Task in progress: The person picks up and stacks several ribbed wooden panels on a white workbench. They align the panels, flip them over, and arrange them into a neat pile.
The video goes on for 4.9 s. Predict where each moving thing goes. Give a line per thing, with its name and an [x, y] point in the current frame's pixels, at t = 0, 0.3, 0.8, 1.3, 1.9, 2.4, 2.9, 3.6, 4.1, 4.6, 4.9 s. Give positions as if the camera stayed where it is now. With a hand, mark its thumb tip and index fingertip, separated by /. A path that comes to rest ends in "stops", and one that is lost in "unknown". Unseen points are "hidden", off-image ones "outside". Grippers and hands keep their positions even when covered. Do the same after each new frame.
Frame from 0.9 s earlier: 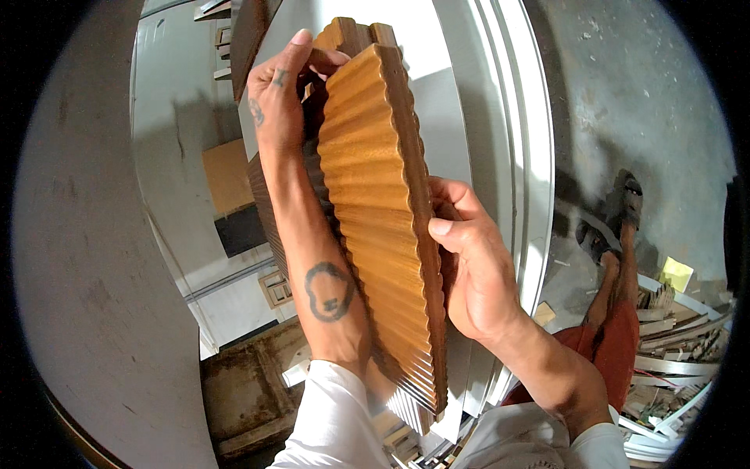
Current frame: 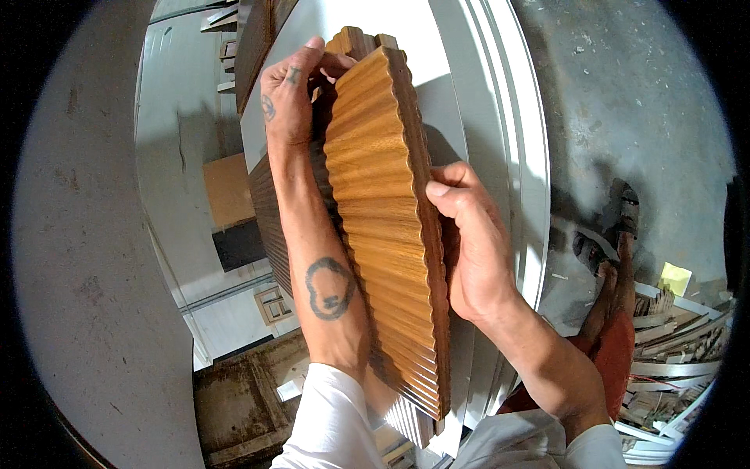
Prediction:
ribbed brown wooden panel: [361, 220] [362, 221] [364, 215] [375, 237] [304, 263] [316, 269] [332, 288] [301, 255] [312, 234] [316, 232] [307, 249]
left hand: [315, 41]/[340, 59] [314, 42]/[340, 59] [313, 41]/[331, 58] [267, 35]/[293, 46] [412, 193]/[363, 148] [476, 365]/[435, 320] [372, 355]/[353, 343] [371, 214]/[323, 202] [320, 137]/[296, 139] [286, 103]/[272, 108] [287, 109]/[273, 109]
right hand: [436, 197]/[419, 181] [441, 207]/[421, 179] [443, 266]/[432, 236] [441, 380]/[424, 345] [492, 343]/[497, 304] [463, 123]/[476, 109] [503, 394]/[515, 337] [670, 307]/[675, 239] unknown

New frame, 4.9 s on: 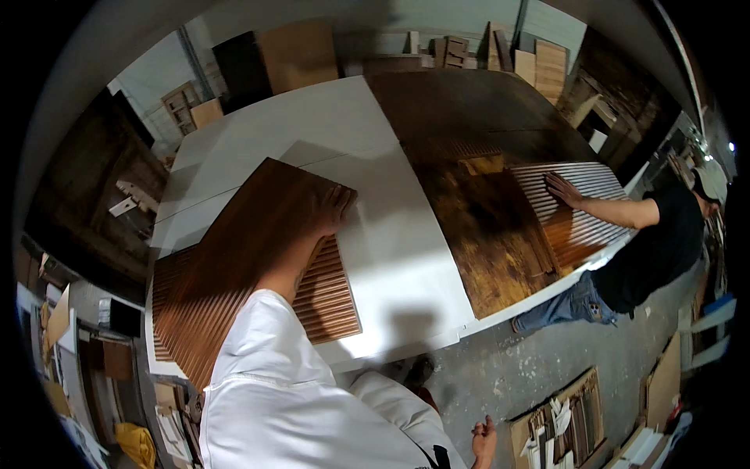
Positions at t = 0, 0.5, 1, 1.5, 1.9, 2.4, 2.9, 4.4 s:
ribbed brown wooden panel: [244, 252] [245, 260] [241, 267] [242, 264] [242, 262] [243, 258] [233, 274] [253, 296]
left hand: [344, 213]/[348, 193] [342, 217]/[334, 197] [336, 219]/[330, 198] [334, 219]/[322, 200] [300, 241]/[292, 220] [256, 337]/[254, 316] [221, 384]/[200, 365] [179, 289]/[172, 281]
right hand: [479, 425]/[489, 417] [503, 371]/[508, 361] [503, 376]/[508, 367] [472, 370]/[476, 368] [450, 383]/[455, 379] [361, 314]/[372, 300] [403, 223]/[399, 211] [376, 382]/[391, 380]

